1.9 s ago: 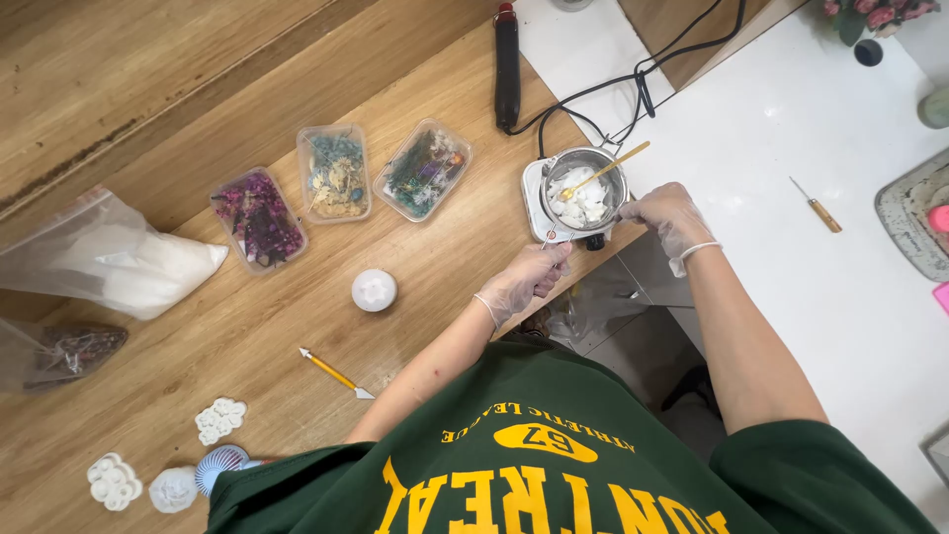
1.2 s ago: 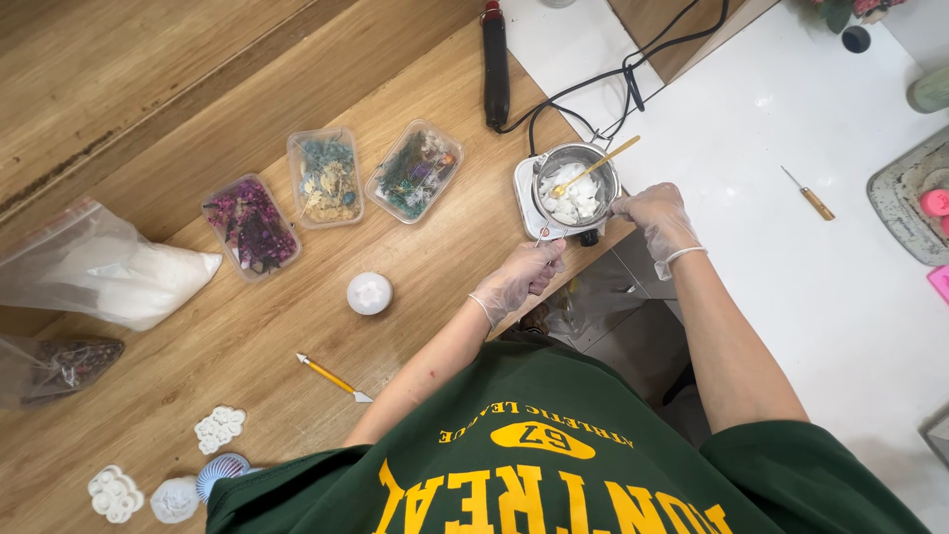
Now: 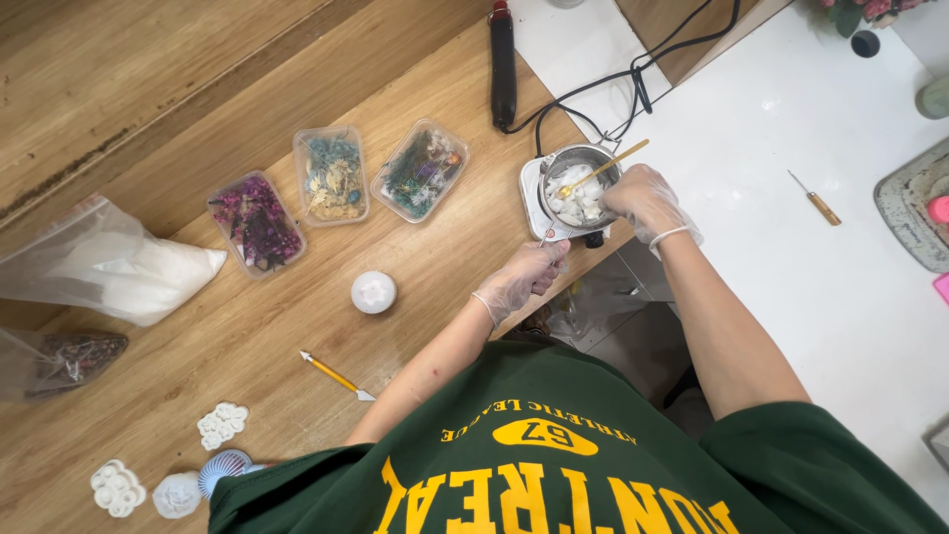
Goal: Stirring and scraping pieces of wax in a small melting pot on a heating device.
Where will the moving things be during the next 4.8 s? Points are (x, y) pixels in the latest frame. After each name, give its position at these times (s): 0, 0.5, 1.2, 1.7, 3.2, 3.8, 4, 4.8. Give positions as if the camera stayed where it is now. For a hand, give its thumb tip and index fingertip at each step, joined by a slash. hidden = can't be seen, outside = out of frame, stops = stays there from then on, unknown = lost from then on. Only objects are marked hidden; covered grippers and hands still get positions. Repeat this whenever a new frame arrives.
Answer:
gold long-handled spoon: (603, 168) (602, 172) (593, 175) (614, 165) (565, 216) (554, 222) (553, 208) (562, 191)
left hand: (568, 242)/(556, 263) (568, 243)/(555, 263) (541, 237)/(524, 204) (532, 231)/(521, 197) (530, 237)/(512, 222) stops
right hand: (607, 208)/(623, 207) (598, 194)/(595, 184) (626, 152)/(621, 154) (645, 174)/(636, 163) (564, 226)/(569, 227) (556, 236)/(562, 235) (561, 221)/(566, 222) (573, 208)/(575, 217)

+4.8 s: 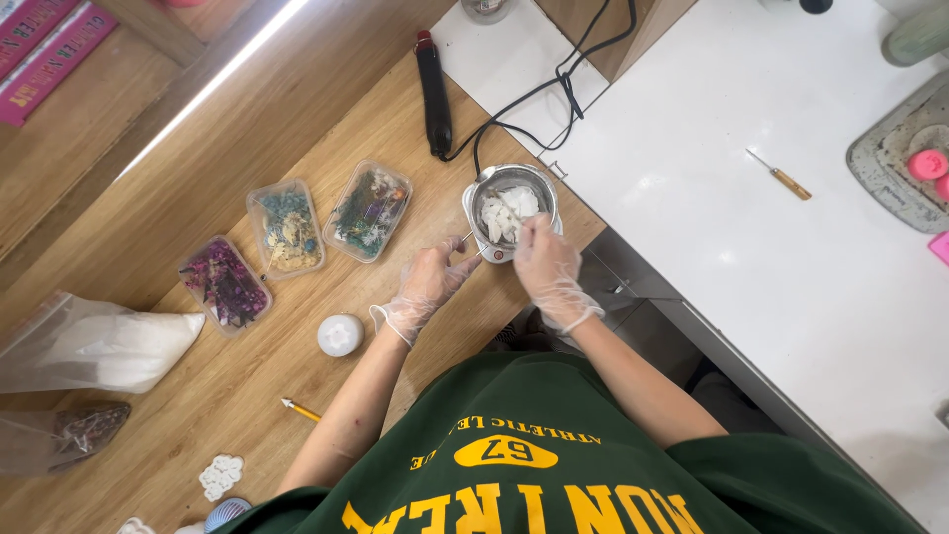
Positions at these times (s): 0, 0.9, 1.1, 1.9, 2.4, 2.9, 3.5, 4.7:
gold long-handled spoon: (510, 211) (543, 201) (537, 198) (542, 185) (518, 211) (523, 220) (557, 214) (567, 206)
small steel melting pot: (513, 206) (520, 215) stops
right hand: (523, 226)/(528, 234) (555, 206)/(558, 200) (546, 206)/(551, 203) (556, 191)/(563, 188) (531, 210)/(527, 209) (536, 216)/(524, 217) (585, 222)/(572, 221) (579, 211)/(597, 222)

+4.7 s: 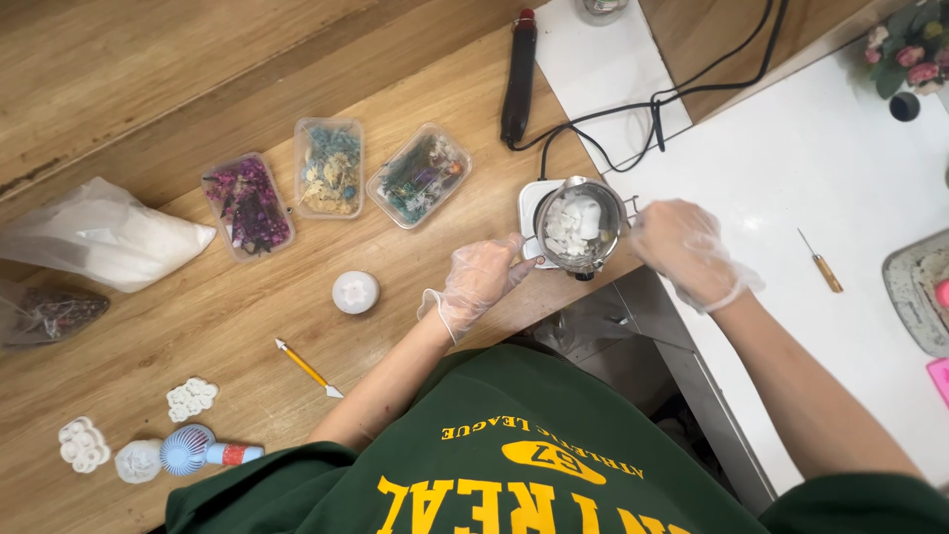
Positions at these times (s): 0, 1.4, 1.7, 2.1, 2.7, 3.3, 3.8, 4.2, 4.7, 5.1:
gold long-handled spoon: (626, 224) (611, 221) (619, 216) (612, 215) (619, 210) (614, 223) (615, 222) (619, 204) (619, 225) (615, 225)
right hand: (638, 232)/(650, 247) (624, 228)/(613, 228) (644, 229)/(626, 218) (626, 222)/(622, 220) (634, 220)/(627, 216) (632, 225)/(629, 225) (632, 223)/(628, 223) (635, 208)/(631, 209) (637, 233)/(626, 232) (630, 227)/(624, 226)

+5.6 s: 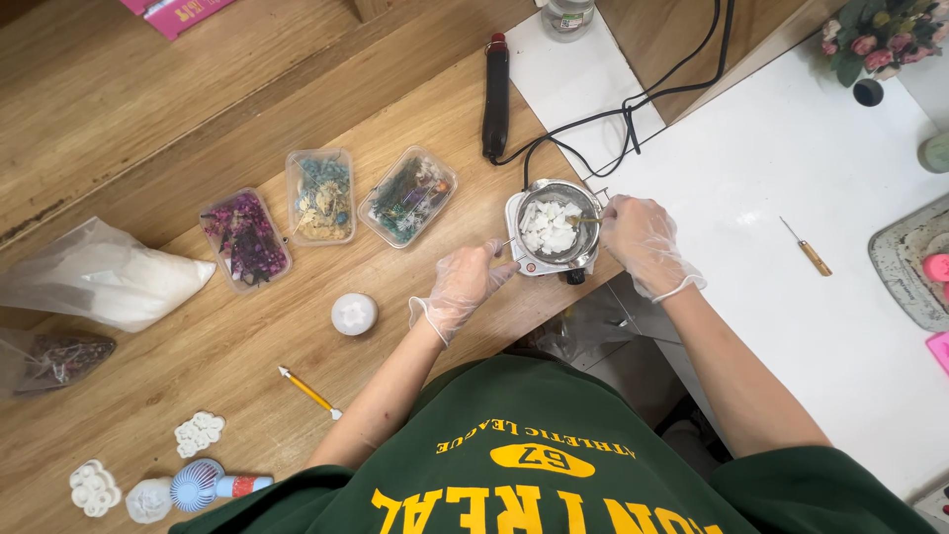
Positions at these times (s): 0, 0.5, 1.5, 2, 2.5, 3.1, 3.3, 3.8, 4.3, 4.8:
gold long-handled spoon: (595, 220) (591, 218) (587, 227) (586, 226) (560, 230) (557, 218) (555, 226) (583, 202) (581, 223) (588, 221)
right hand: (610, 221)/(608, 223) (603, 224)/(603, 223) (601, 231)/(597, 226) (607, 231)/(597, 226) (578, 229)/(569, 227) (568, 216)/(562, 214) (580, 226)/(568, 225) (595, 201)/(582, 197) (593, 224)/(587, 226) (604, 228)/(594, 221)

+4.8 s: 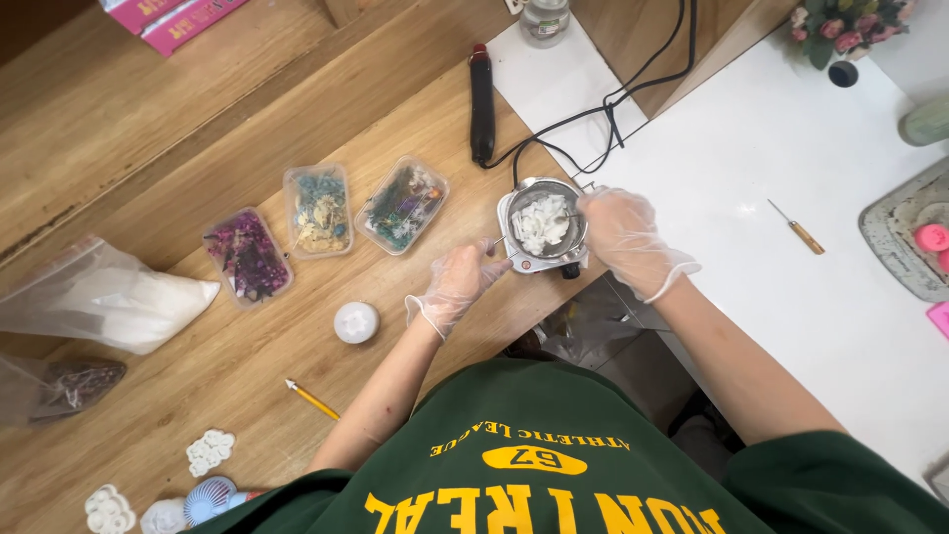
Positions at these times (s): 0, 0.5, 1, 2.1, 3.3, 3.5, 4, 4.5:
gold long-handled spoon: (577, 212) (573, 208) (590, 219) (572, 199) (578, 219) (581, 215) (574, 233) (567, 240)
right hand: (593, 218)/(583, 212) (588, 211)/(581, 205) (611, 216)/(603, 222) (590, 210)/(588, 205) (590, 227)/(589, 221) (593, 220)/(592, 218) (592, 236)/(587, 234) (585, 243)/(587, 252)

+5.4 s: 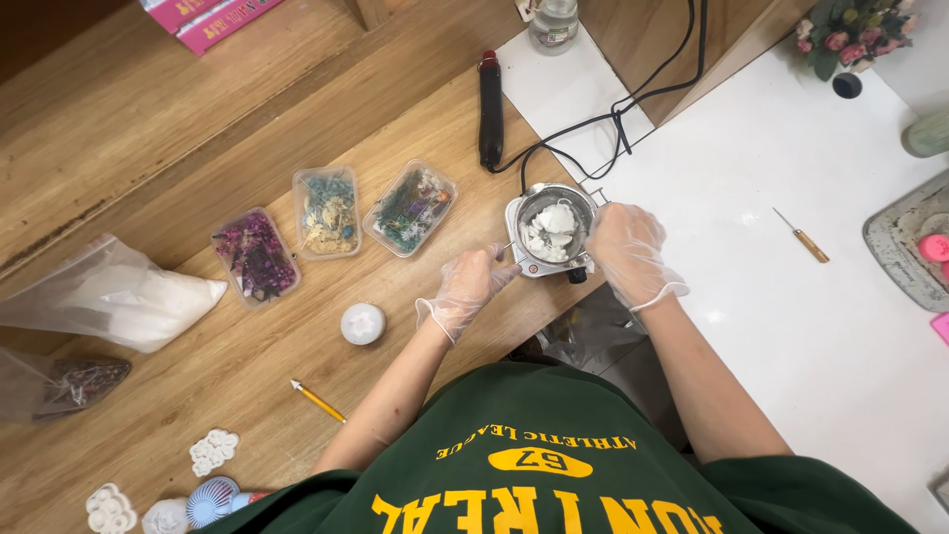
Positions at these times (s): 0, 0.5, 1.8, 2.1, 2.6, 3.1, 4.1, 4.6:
gold long-handled spoon: (583, 237) (574, 238) (577, 229) (574, 215) (558, 237) (563, 232) (587, 229) (582, 228)
right hand: (592, 238)/(598, 237) (589, 242)/(585, 236) (588, 225)/(585, 222) (587, 228)/(584, 219) (577, 239)/(573, 237) (577, 244)/(573, 233) (602, 234)/(595, 238) (605, 231)/(601, 232)

